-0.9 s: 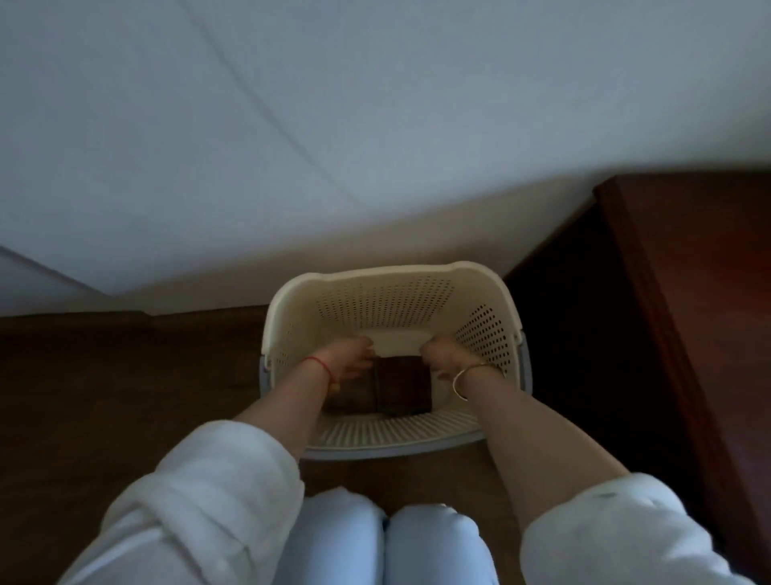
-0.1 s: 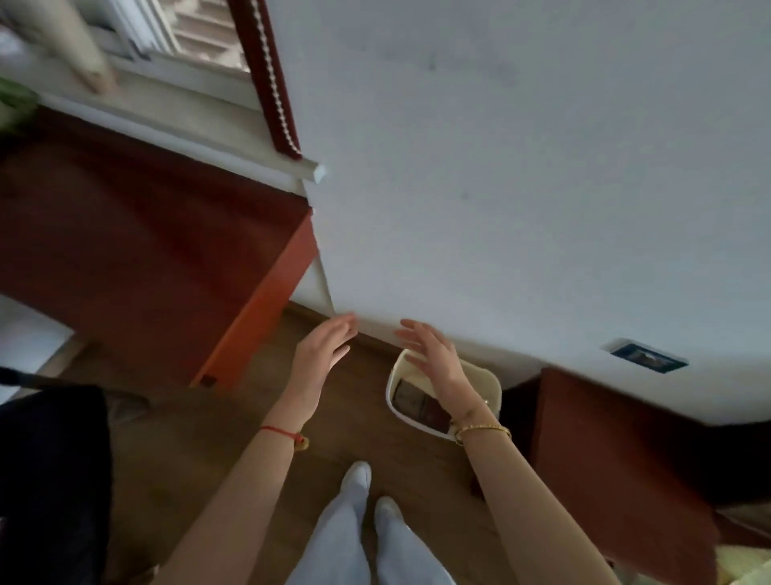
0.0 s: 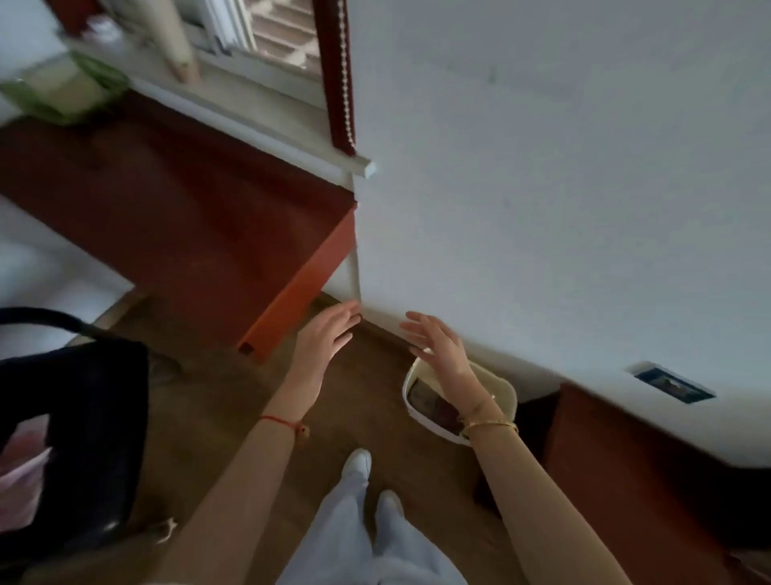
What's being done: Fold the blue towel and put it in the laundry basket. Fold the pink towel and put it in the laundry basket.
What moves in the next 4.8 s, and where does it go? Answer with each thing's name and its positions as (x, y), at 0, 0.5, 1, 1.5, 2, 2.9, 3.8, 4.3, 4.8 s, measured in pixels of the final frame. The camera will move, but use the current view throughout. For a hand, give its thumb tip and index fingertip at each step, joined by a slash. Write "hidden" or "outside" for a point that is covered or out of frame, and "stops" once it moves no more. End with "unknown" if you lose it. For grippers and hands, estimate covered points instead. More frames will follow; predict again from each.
pink floral towel: (21, 473) (21, 473) (21, 473) (21, 473) (8, 498) outside (166, 237) (203, 247) (208, 260)
left hand: (341, 325)/(354, 306) outside/(15, 472) outside outside outside outside (64, 175)/(64, 170) (127, 231)/(124, 220) (133, 277)/(137, 267)
right hand: (420, 320)/(406, 319) (152, 389)/(145, 396) outside outside (19, 480)/(21, 475) outside (202, 173)/(198, 170) (243, 230)/(241, 230) (229, 263)/(235, 264)

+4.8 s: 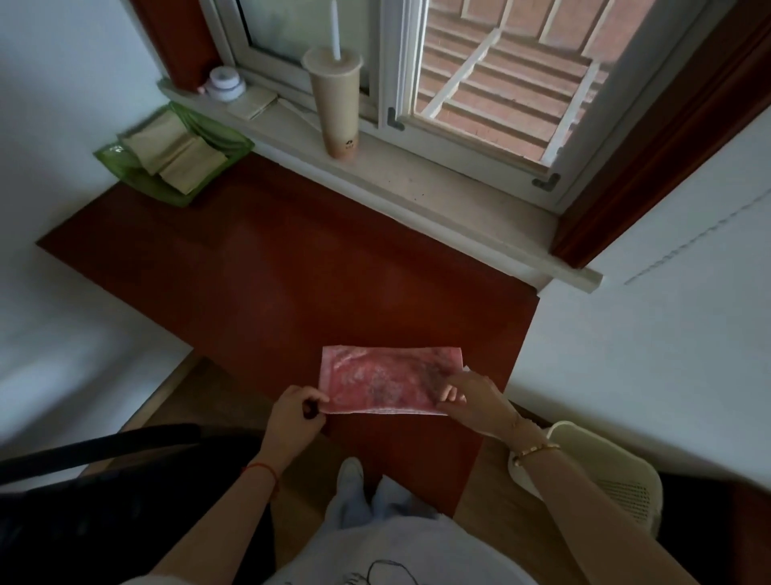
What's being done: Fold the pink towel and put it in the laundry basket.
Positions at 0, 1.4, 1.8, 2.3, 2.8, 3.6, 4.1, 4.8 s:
pink floral towel: (390, 380) (371, 300) (378, 383) (382, 379) (384, 380) (495, 390) (734, 531) (604, 491)
left hand: (322, 416)/(328, 406) (334, 296)/(334, 282) (351, 311)/(352, 298) (358, 389)/(364, 381) (353, 359)/(352, 340) (474, 367)/(470, 361) (725, 495)/(714, 480) (601, 465)/(598, 463)
right hand: (438, 401)/(440, 397) (419, 286)/(414, 276) (428, 315)/(426, 307) (424, 379)/(419, 376) (424, 354)/(422, 341) (540, 399)/(547, 390) outside (632, 490)/(633, 488)

